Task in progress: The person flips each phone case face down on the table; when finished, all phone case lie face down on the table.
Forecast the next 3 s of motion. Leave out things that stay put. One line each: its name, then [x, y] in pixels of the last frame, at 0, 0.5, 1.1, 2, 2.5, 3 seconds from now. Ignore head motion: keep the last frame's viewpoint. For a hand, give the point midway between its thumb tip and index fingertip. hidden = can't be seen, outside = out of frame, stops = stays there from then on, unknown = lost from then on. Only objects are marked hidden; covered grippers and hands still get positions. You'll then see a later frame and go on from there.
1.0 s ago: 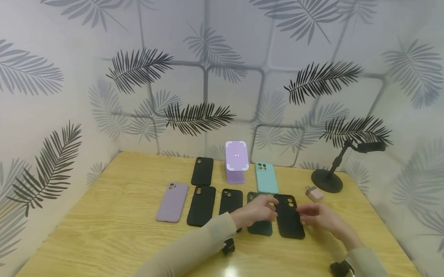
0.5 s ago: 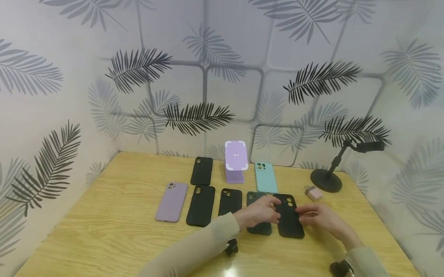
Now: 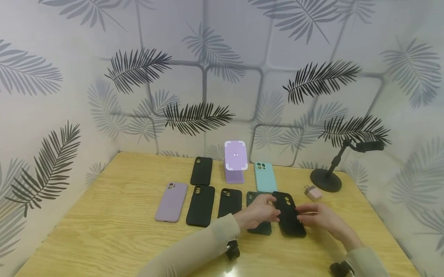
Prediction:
right hand: [291, 207] [286, 202] [284, 199] [293, 198] [295, 206] [293, 209]

